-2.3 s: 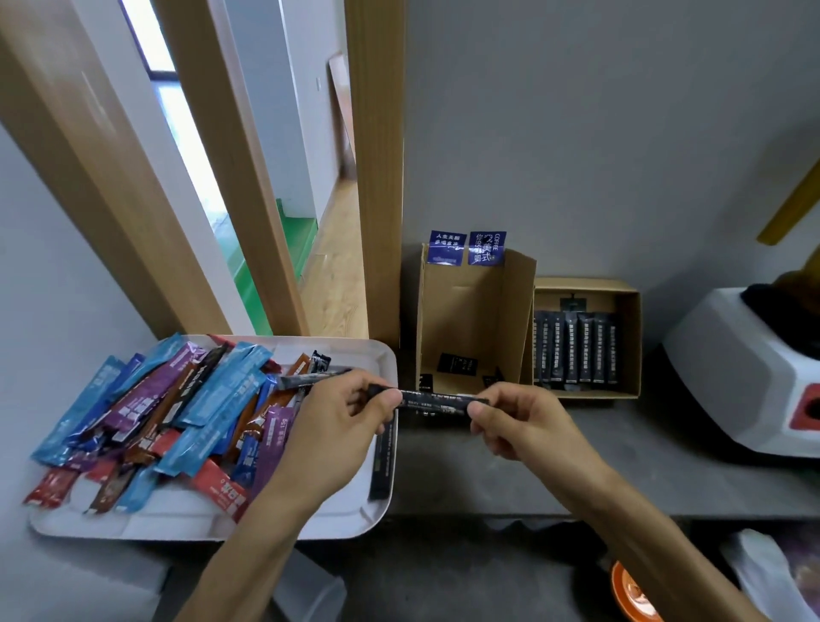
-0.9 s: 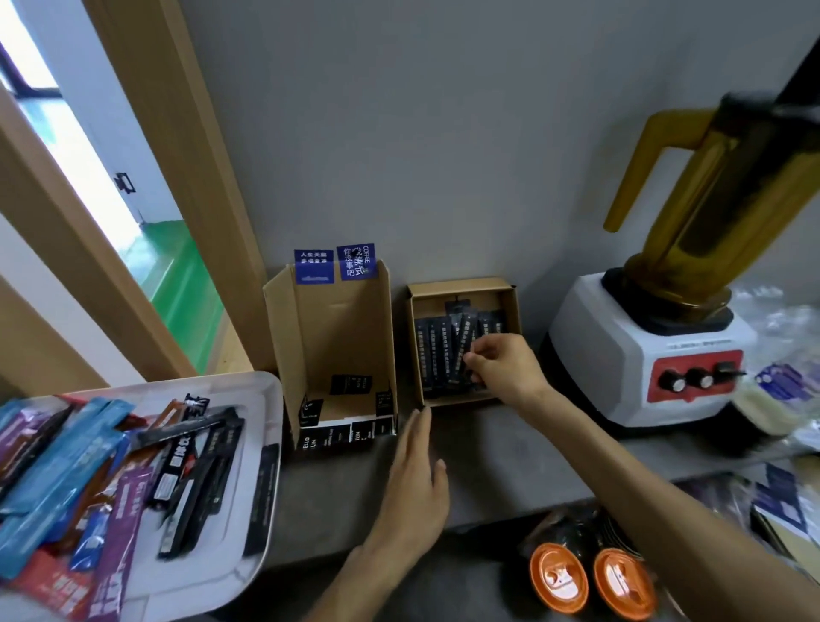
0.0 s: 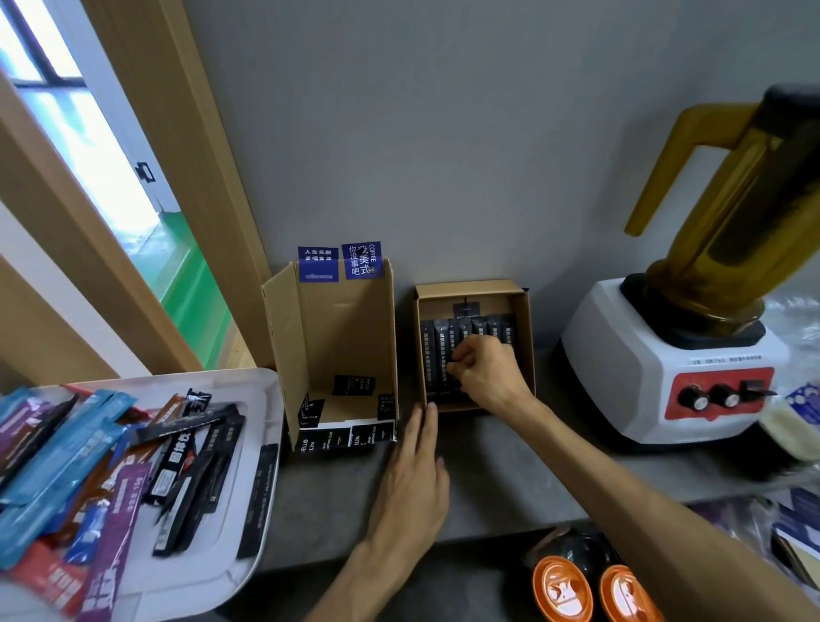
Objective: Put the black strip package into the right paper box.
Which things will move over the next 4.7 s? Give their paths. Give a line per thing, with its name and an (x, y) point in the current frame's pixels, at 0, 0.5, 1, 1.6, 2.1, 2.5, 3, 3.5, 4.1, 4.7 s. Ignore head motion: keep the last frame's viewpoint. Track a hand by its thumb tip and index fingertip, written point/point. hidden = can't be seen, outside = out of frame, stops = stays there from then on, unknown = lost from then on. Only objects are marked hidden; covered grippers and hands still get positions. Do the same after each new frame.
black stick packet with white text: (258, 500) (258, 500) (265, 480) (230, 493) (293, 440) (441, 395) (508, 342) (511, 348) (510, 353) (494, 347)
left hand: (445, 450)/(428, 394) (338, 521)/(349, 511) (267, 499)/(254, 512) (180, 507)/(185, 536) (263, 429)/(264, 413) (447, 398)/(437, 329) (506, 352)/(516, 305) (514, 363)/(515, 312) (514, 361)/(514, 307) (273, 465)/(271, 446)
right hand: (453, 366)/(451, 353) (413, 406)/(416, 409) (313, 484)/(315, 496) (284, 456)/(269, 453) (324, 487)/(325, 491) (477, 439)/(476, 429) (517, 403)/(525, 381) (519, 402)/(528, 379) (517, 403)/(528, 379) (489, 460)/(485, 450)

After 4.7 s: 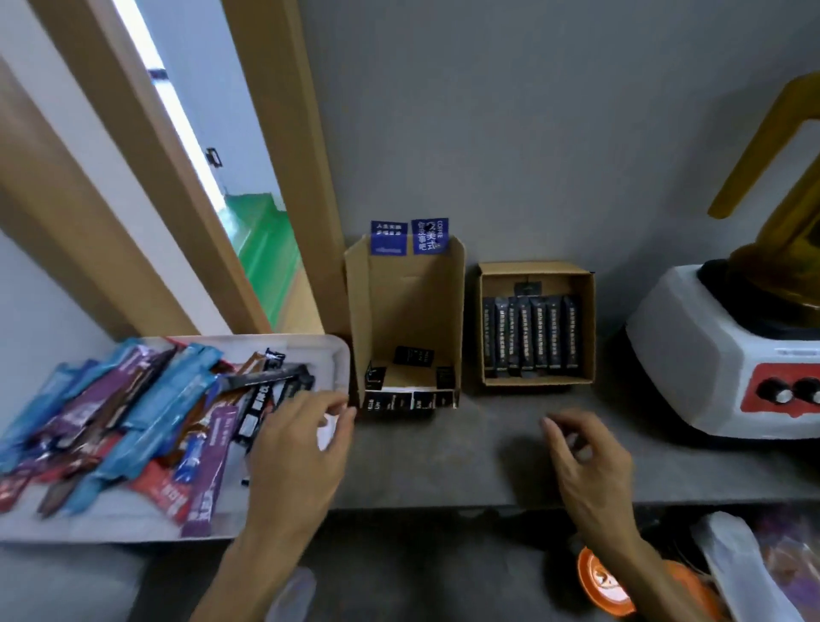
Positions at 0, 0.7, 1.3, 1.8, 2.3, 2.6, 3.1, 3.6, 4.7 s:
black stick packet with white text: (260, 446) (257, 442) (286, 450) (325, 421) (442, 385) (495, 381) (522, 336) stops
left hand: (349, 414)/(347, 398) (278, 472)/(265, 469) (233, 473)/(233, 459) (308, 358)/(311, 366) (441, 318)/(445, 324) (491, 330)/(499, 328) (497, 424)/(506, 349) (510, 421)/(514, 360) (358, 409)/(360, 403)
right hand: (546, 434)/(543, 424) (342, 480)/(345, 483) (302, 460)/(302, 419) (335, 459)/(322, 470) (442, 398)/(439, 427) (493, 406)/(497, 413) (528, 345)/(526, 346) (521, 347)/(522, 351) (460, 381)/(459, 386)

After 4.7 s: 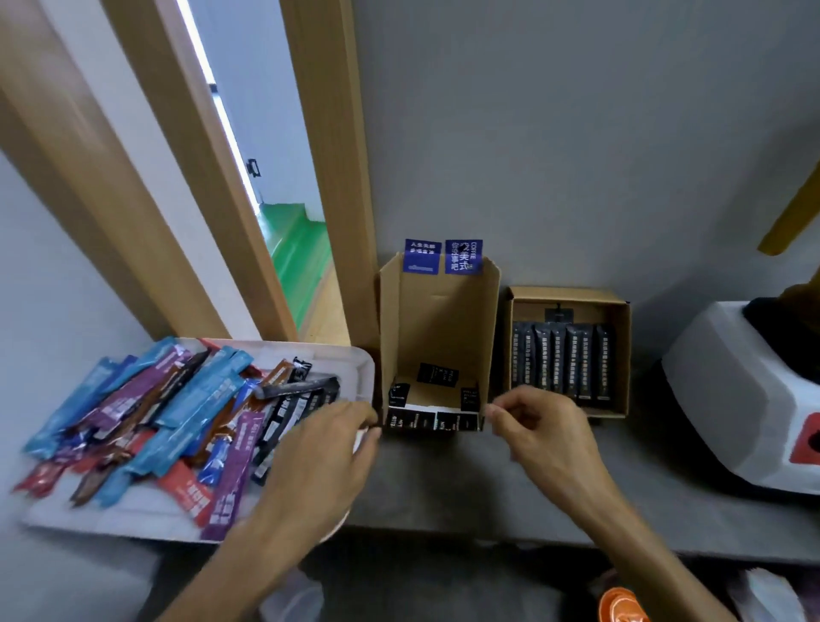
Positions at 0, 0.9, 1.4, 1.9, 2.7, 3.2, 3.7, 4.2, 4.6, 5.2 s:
black stick packet with white text: (295, 387) (294, 393) (323, 425) (483, 409) (566, 354) (556, 354) (549, 357) (542, 361) stops
black stick packet with white text: (324, 429) (324, 429) (324, 429) (324, 429) (324, 429) (324, 429) (324, 429) (324, 429) (324, 429) (328, 449)
left hand: (383, 427)/(386, 421) (250, 380)/(262, 390) (291, 383)/(307, 377) (495, 412)/(481, 338) (575, 372)/(584, 327) (566, 369)/(569, 314) (566, 369)/(568, 316) (502, 410)/(500, 386) (325, 440)/(314, 445) (296, 480)/(293, 471)
right hand: (487, 406)/(486, 411) (350, 407)/(338, 403) (339, 446)/(336, 453) (500, 437)/(494, 446) (582, 426)/(570, 409) (586, 416)/(581, 382) (577, 402)/(581, 357) (541, 433)/(532, 415) (381, 444)/(372, 435) (359, 451)/(355, 456)

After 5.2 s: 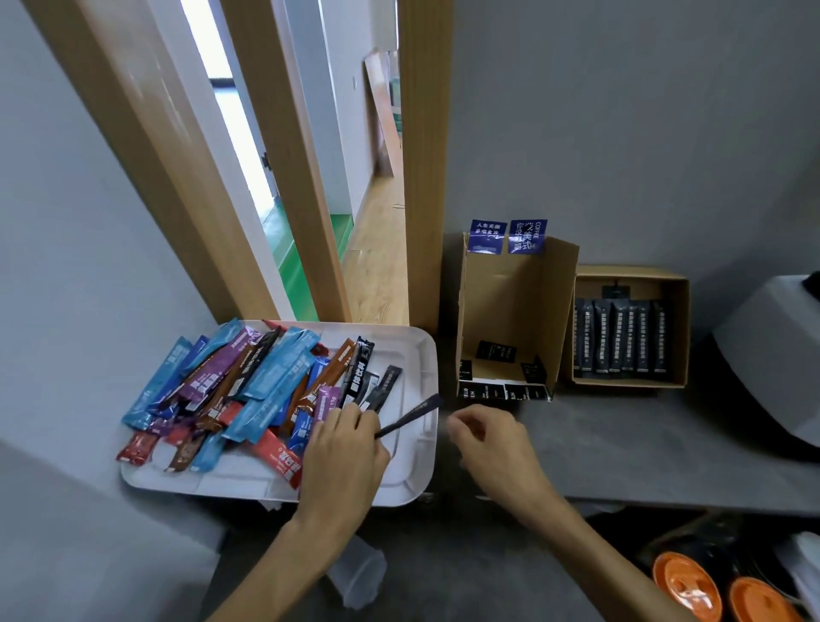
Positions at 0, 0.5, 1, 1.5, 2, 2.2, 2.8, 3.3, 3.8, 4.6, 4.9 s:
black stick packet with white text: (404, 419) (454, 419) (584, 403) (679, 352) (643, 334) (640, 334) (638, 335) (647, 334) stops
black stick packet with white text: (358, 420) (358, 420) (358, 420) (358, 420) (358, 420) (358, 420) (358, 420) (358, 420) (374, 399) (407, 357) (461, 359)
left hand: (383, 446)/(380, 436) (432, 443)/(429, 424) (568, 433)/(577, 449) (642, 402)/(653, 397) (606, 381)/(630, 335) (605, 382)/(630, 336) (614, 370)/(645, 342) (587, 413)/(593, 395) (394, 377)/(388, 386) (406, 327)/(399, 307) (463, 332)/(464, 307)
right hand: (446, 416)/(441, 422) (487, 397)/(481, 413) (598, 398)/(595, 409) (699, 341)/(693, 320) (654, 319)/(639, 293) (650, 322)/(639, 295) (643, 326)/(630, 291) (651, 345)/(654, 338) (496, 438)/(501, 436) (433, 392)/(423, 406) (462, 398)/(461, 417)

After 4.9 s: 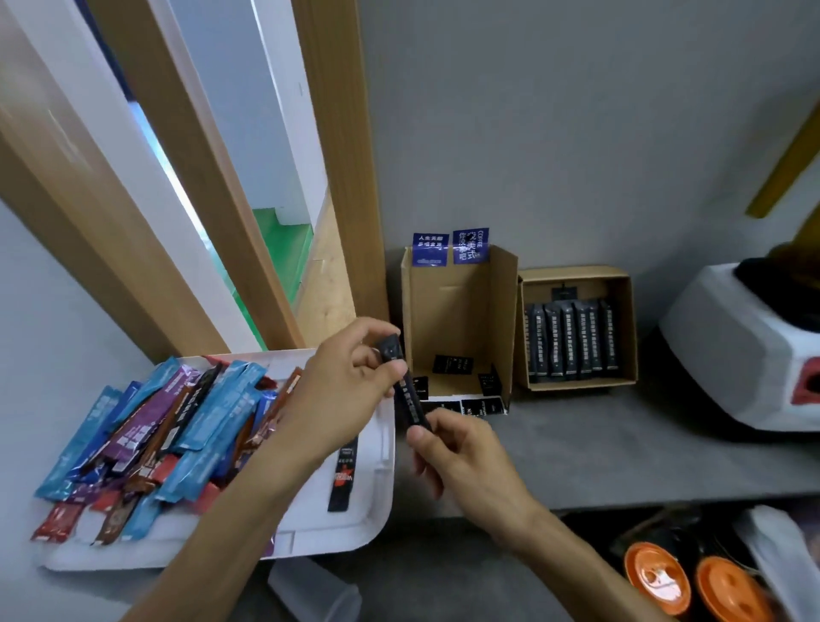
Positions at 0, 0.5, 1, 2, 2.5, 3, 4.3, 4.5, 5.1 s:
black stick packet with white text: (406, 387) (580, 359) (602, 326) (604, 331) (585, 332) stops
black stick packet with red logo: (343, 475) (343, 475) (343, 475) (343, 475) (343, 475) (348, 463) (424, 447) (473, 439) (537, 339)
left hand: (405, 359)/(403, 333) (582, 325)/(596, 301) (608, 303)/(614, 286) (614, 321)/(613, 286) (487, 381)/(482, 370) (363, 478)/(340, 483) (404, 405)/(409, 400) (456, 396)/(465, 388) (558, 424)/(548, 374)
right hand: (410, 429)/(410, 450) (588, 403)/(589, 396) (609, 383)/(629, 351) (611, 384)/(631, 350) (580, 399)/(591, 384) (462, 453)/(467, 445) (439, 464)/(434, 470) (478, 457)/(477, 464) (548, 358)/(546, 349)

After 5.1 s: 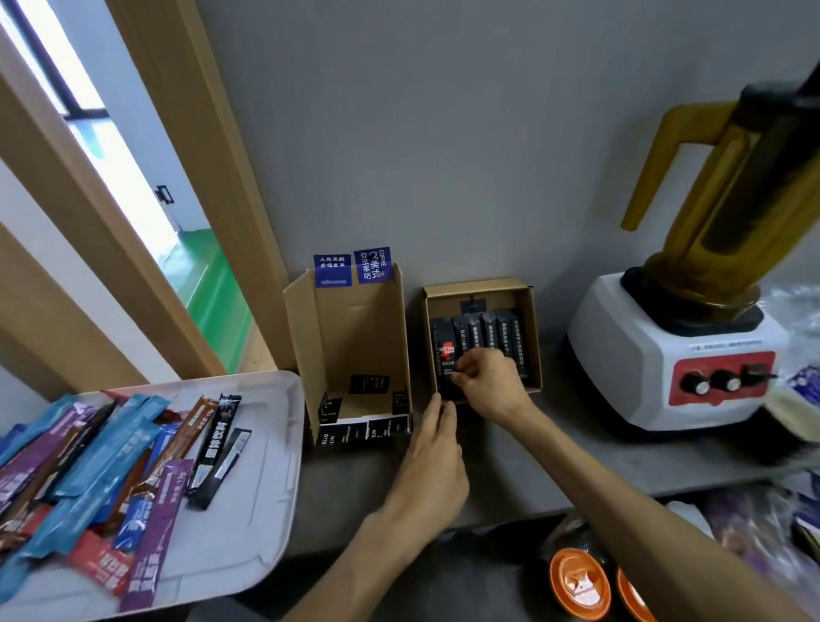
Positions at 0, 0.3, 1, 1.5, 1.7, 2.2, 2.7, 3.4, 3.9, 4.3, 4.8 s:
black stick packet with red logo: (220, 468) (220, 468) (220, 468) (220, 468) (220, 468) (261, 466) (263, 443) (372, 426) (475, 352) (444, 355) (442, 354)
left hand: (456, 440)/(449, 390) (452, 448)/(442, 391) (456, 453)/(460, 423) (221, 474)/(211, 471) (227, 478)/(214, 476) (242, 494)/(235, 483) (210, 470)/(224, 478) (348, 455)/(357, 453) (449, 437)/(441, 404) (470, 433)/(447, 381) (469, 430)/(443, 383)
right hand: (456, 373)/(455, 363) (452, 374)/(451, 366) (452, 376)/(454, 372) (403, 410)/(408, 417) (366, 423)/(368, 429) (247, 446)/(252, 446) (263, 422)/(265, 439) (363, 431)/(364, 435) (474, 360)/(471, 368) (450, 363)/(447, 351) (447, 367)/(448, 358)

